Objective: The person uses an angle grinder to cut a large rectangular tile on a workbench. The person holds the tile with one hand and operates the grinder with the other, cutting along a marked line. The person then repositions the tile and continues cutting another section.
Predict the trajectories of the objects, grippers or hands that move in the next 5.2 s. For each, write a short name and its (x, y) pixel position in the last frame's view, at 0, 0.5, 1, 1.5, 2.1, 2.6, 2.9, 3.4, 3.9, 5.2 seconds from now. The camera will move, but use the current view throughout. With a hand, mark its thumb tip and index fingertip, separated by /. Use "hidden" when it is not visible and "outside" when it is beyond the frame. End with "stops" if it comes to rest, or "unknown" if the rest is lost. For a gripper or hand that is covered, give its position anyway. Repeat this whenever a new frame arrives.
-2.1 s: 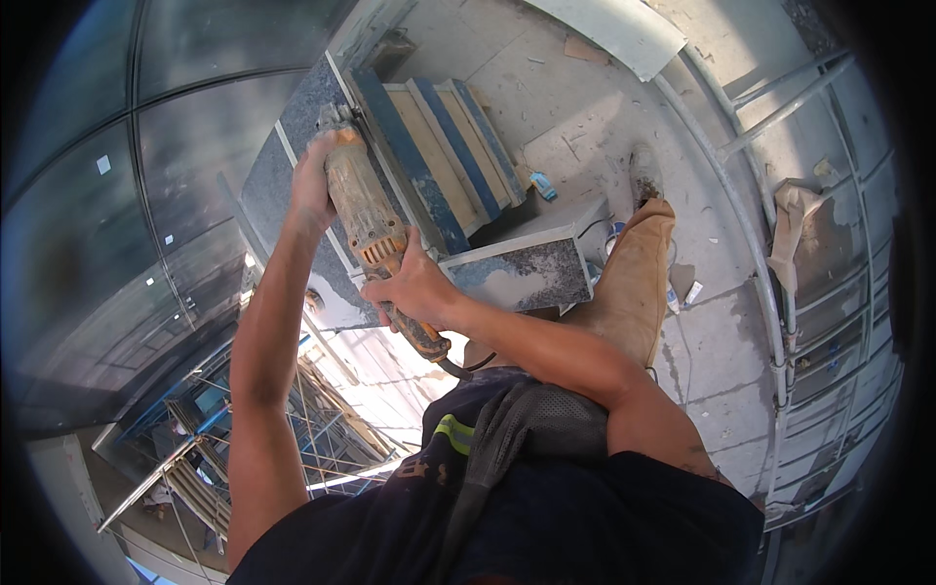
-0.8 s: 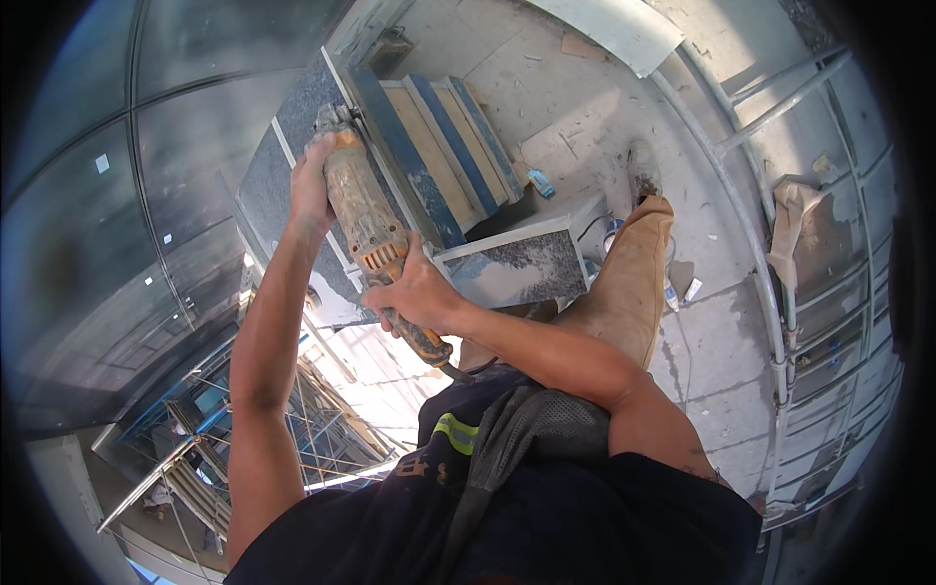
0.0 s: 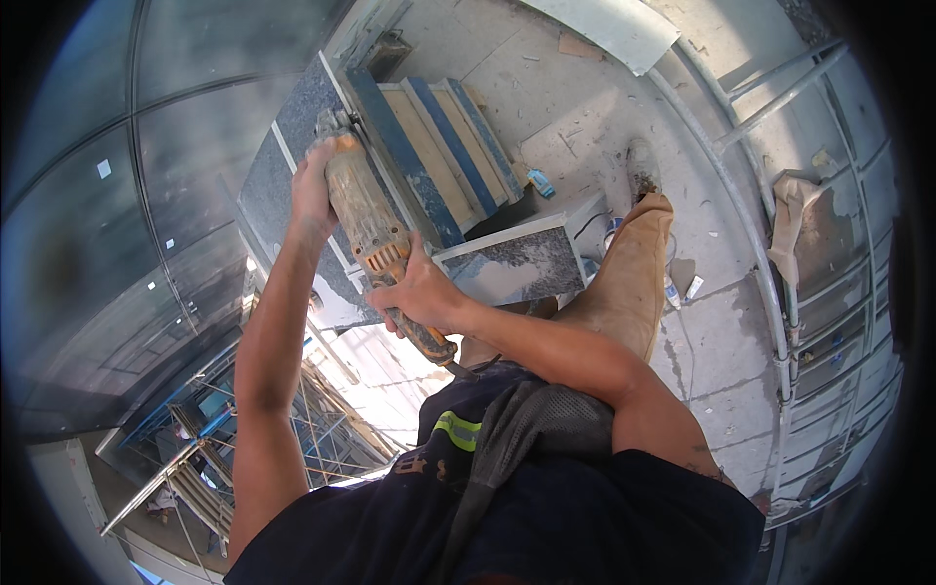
right hand: (370, 296)/(392, 249) (371, 296)/(391, 250) (378, 297)/(398, 246) (381, 298)/(398, 247) (377, 306)/(396, 255) (371, 294)/(390, 244) (380, 305)/(399, 253) (386, 309)/(402, 258) (367, 290)/(387, 240) (367, 288)/(386, 244)

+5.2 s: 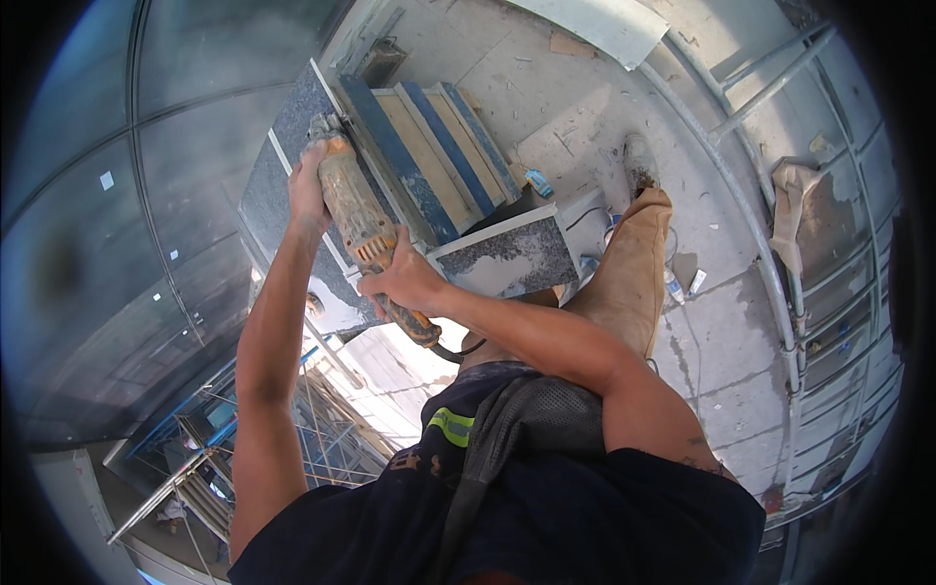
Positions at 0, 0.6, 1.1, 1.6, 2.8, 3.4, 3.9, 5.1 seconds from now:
orange and grey angle grinder: (363, 221) (375, 242) (366, 225) (373, 236) (380, 247) (372, 235) (385, 254) (387, 262)
left hand: (314, 141)/(332, 147) (322, 159)/(340, 163) (324, 146)/(330, 154) (329, 154)/(333, 161) (331, 163)/(336, 170) (330, 156)/(335, 164) (338, 171)/(340, 177) (339, 177)/(343, 183)
right hand: (363, 288)/(381, 245) (376, 312)/(397, 262) (365, 291)/(383, 246) (374, 304)/(393, 254) (380, 315)/(401, 266) (373, 301)/(393, 257) (386, 324)/(406, 274) (388, 329)/(407, 281)

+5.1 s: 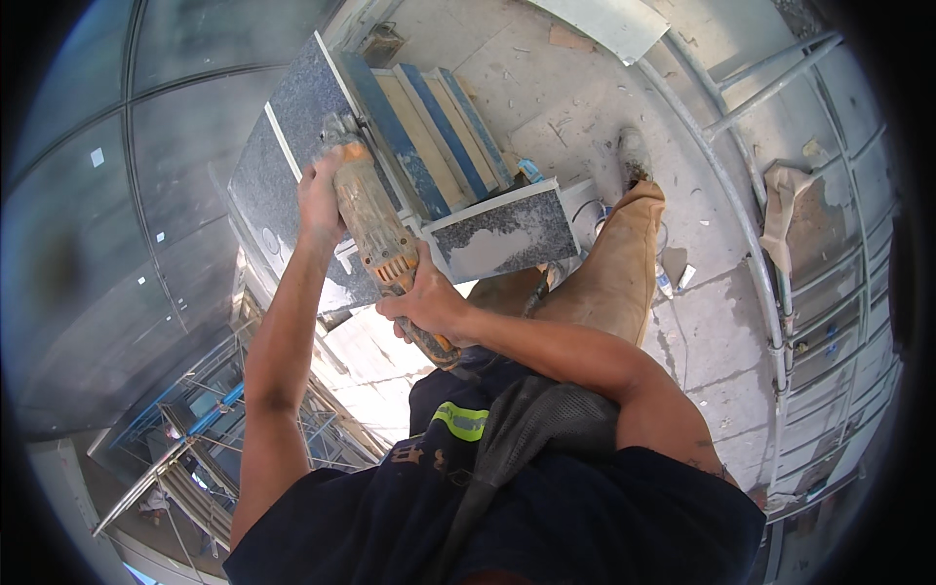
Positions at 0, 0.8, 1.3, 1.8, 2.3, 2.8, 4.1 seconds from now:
orange and grey angle grinder: (380, 237) (379, 224) (388, 246) (379, 229) (388, 251) (380, 233) (393, 255)
left hand: (336, 148)/(339, 157) (336, 139)/(338, 148) (341, 156)/(344, 164) (336, 145)/(340, 154) (344, 162)/(347, 169) (339, 149)/(343, 156) (346, 169)/(349, 175)
right hand: (379, 304)/(400, 257) (377, 290)/(398, 246) (386, 313)/(407, 266) (378, 294)/(399, 246) (386, 320)/(408, 266) (379, 300)/(398, 253) (392, 324)/(411, 272)

